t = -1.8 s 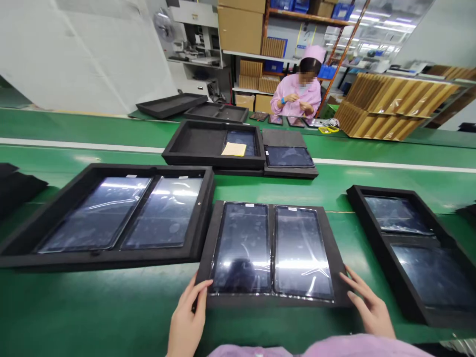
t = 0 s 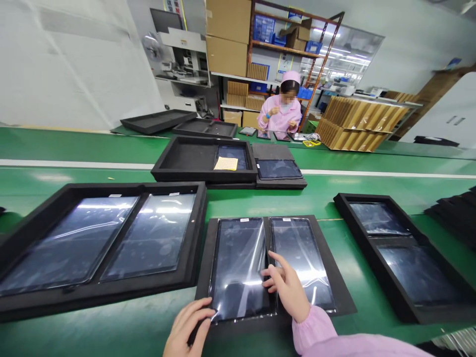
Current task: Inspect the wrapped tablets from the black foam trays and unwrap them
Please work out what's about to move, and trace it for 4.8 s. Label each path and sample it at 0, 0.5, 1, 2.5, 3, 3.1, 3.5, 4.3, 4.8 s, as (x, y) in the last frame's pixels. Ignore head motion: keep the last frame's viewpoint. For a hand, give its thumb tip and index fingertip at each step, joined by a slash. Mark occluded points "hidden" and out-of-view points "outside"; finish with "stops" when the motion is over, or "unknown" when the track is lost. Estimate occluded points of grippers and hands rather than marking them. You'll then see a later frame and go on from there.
plastic-wrapped gray tablet: (239, 266) (239, 266) (239, 266) (239, 266) (239, 266) (239, 266) (239, 266) (239, 266) (224, 262)
plastic-wrapped gray tablet: (300, 262) (300, 262) (300, 262) (300, 262) (300, 262) (300, 262) (300, 262) (298, 260) (257, 261)
left hand: (204, 314)/(211, 313) (203, 307)/(201, 288) (206, 308)/(203, 302) (273, 282)/(273, 284) (272, 289)/(273, 284) (273, 288)/(270, 272) (267, 285)/(260, 262) (263, 280)/(253, 253) (217, 269)/(213, 260)

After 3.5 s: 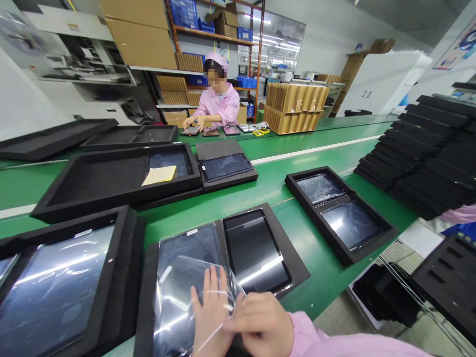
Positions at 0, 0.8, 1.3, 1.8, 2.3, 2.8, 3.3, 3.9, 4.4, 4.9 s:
plastic-wrapped gray tablet: (190, 286) (190, 286) (171, 290) (175, 302) (192, 288) (200, 258) (136, 343) (205, 281) (199, 278) (197, 281)
plastic-wrapped gray tablet: (255, 253) (256, 252) (216, 270) (195, 282) (210, 269) (215, 267) (183, 280) (214, 265) (210, 267) (210, 268)
left hand: (230, 291)/(221, 269) (224, 287)/(208, 264) (166, 301)/(165, 290) unknown
right hand: (245, 316)/(228, 324) (274, 253)/(278, 242) (238, 265)/(235, 255) (220, 287)/(215, 272) (231, 247)/(228, 245) (228, 271)/(230, 263) (166, 350)/(171, 286) (214, 269)/(218, 258) (212, 271)/(218, 260) (210, 269)/(221, 269)

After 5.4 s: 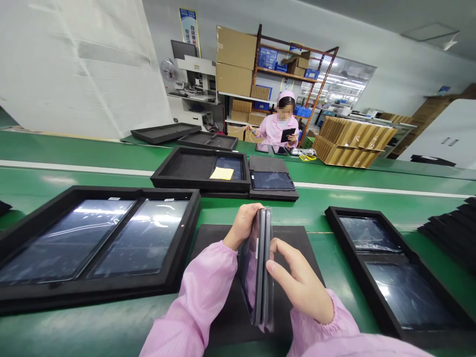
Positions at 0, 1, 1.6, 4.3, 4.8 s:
plastic-wrapped gray tablet: (266, 270) (266, 277) (262, 291) (273, 266) (267, 270)
plastic-wrapped gray tablet: (257, 268) (255, 276) (252, 290) (262, 264) (257, 268)
left hand: (258, 200)/(261, 218) (261, 204)/(262, 226) (257, 216)/(259, 235) unknown
right hand: (267, 261)/(274, 267) (263, 291)/(270, 278) (251, 309)/(269, 294) (275, 256)/(281, 268) (270, 260)/(277, 271)

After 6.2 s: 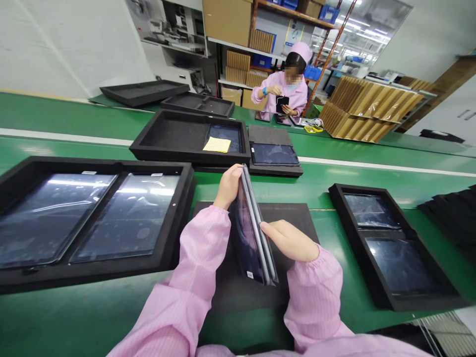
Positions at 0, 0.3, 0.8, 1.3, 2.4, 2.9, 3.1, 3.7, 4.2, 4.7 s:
plastic-wrapped gray tablet: (260, 226) (264, 227) (267, 250) (276, 271) (276, 284) (264, 283) (262, 276) (271, 241) (269, 256) (267, 269)
plastic-wrapped gray tablet: (251, 229) (253, 230) (256, 251) (265, 271) (268, 283) (253, 277) (251, 272) (260, 241) (258, 257) (256, 269)
left hand: (240, 168)/(243, 175) (243, 169)/(246, 175) (255, 173)/(257, 184) (277, 196)/(283, 204) (286, 251)/(287, 214) (227, 217)/(235, 205) unknown
right hand: (256, 222)/(272, 247) (258, 225)/(274, 254) (263, 250)/(280, 272) (275, 234)/(286, 193) (277, 245)/(279, 219) (248, 281)/(257, 230) (240, 300)/(257, 255) (237, 303)/(264, 229) (267, 328)/(274, 250) (274, 314)/(271, 253)

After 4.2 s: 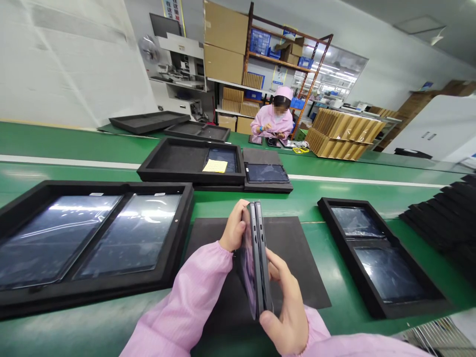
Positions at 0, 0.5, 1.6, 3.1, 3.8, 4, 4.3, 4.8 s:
plastic-wrapped gray tablet: (263, 258) (261, 270) (285, 262) (248, 248) (247, 244) (248, 248) (255, 259) (243, 279)
plastic-wrapped gray tablet: (253, 259) (252, 270) (270, 262) (240, 251) (240, 248) (241, 251) (246, 261) (208, 294)
left hand: (241, 223)/(252, 213) (238, 228)/(251, 219) (260, 229)/(263, 213) (223, 171)/(231, 197) (228, 175)/(235, 198) (230, 176)/(237, 199) (243, 178)/(247, 204) (225, 200)/(239, 222)
right hand: (262, 314)/(266, 251) (268, 306)/(265, 257) (296, 277)/(279, 257) (256, 309)/(242, 266) (248, 306)/(247, 261) (257, 291)/(248, 260) (264, 289)/(249, 265) (270, 276)/(257, 273)

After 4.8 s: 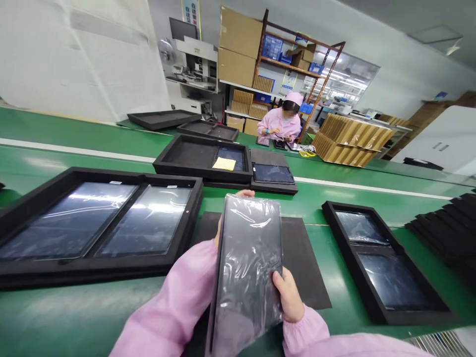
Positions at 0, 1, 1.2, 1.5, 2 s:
plastic-wrapped gray tablet: (249, 270) (245, 255) (248, 256) (248, 254) (272, 264)
plastic-wrapped gray tablet: (216, 280) hidden hidden hidden (226, 268)
left hand: (236, 194)/(248, 215) (234, 275)/(234, 266) (233, 273)/(236, 262) (231, 275)/(234, 263) (227, 269)/(225, 266)
right hand: (274, 270)/(260, 268) (164, 350)/(177, 347) (179, 348)/(189, 346) (299, 264)/(297, 270) (307, 272)/(301, 275)

